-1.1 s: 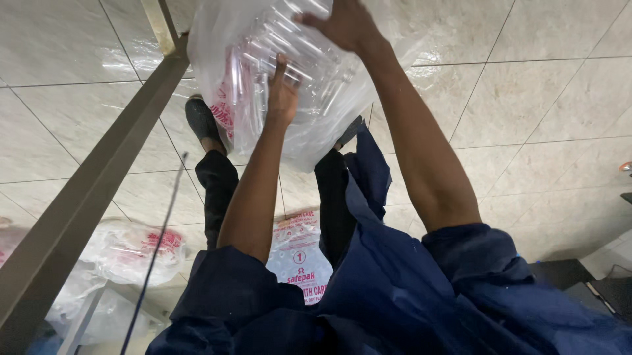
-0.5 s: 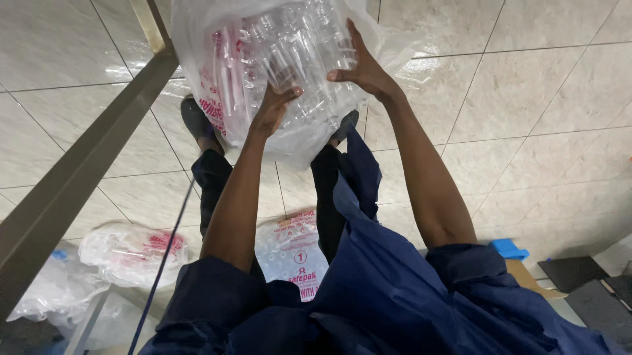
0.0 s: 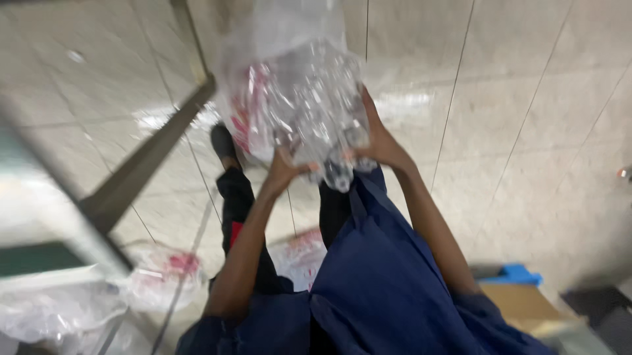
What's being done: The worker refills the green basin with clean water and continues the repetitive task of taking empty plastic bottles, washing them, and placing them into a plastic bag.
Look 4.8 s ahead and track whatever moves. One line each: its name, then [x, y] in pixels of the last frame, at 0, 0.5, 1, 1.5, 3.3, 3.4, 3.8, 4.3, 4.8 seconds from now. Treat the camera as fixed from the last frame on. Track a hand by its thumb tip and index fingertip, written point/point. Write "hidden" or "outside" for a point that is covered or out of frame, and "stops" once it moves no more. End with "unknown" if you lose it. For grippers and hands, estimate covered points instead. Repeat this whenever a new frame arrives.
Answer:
bunch of clear plastic bottles: [321, 116] [186, 52] outside hidden hidden hidden hidden hidden hidden
left hand: [326, 174]/[288, 123] outside unknown

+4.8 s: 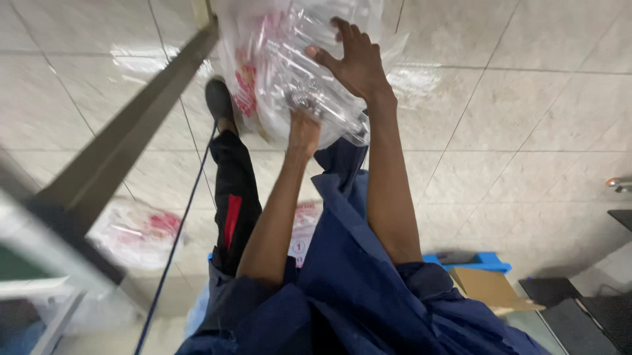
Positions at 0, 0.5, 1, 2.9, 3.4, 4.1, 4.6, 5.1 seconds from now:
bunch of clear plastic bottles: [321, 79] [401, 86] hidden hidden hidden hidden hidden hidden
bunch of clear plastic bottles: hidden hidden hidden [308, 90] [306, 95] [300, 97] [333, 129] hidden
left hand: [313, 96]/[294, 71] [321, 145]/[299, 62] unknown

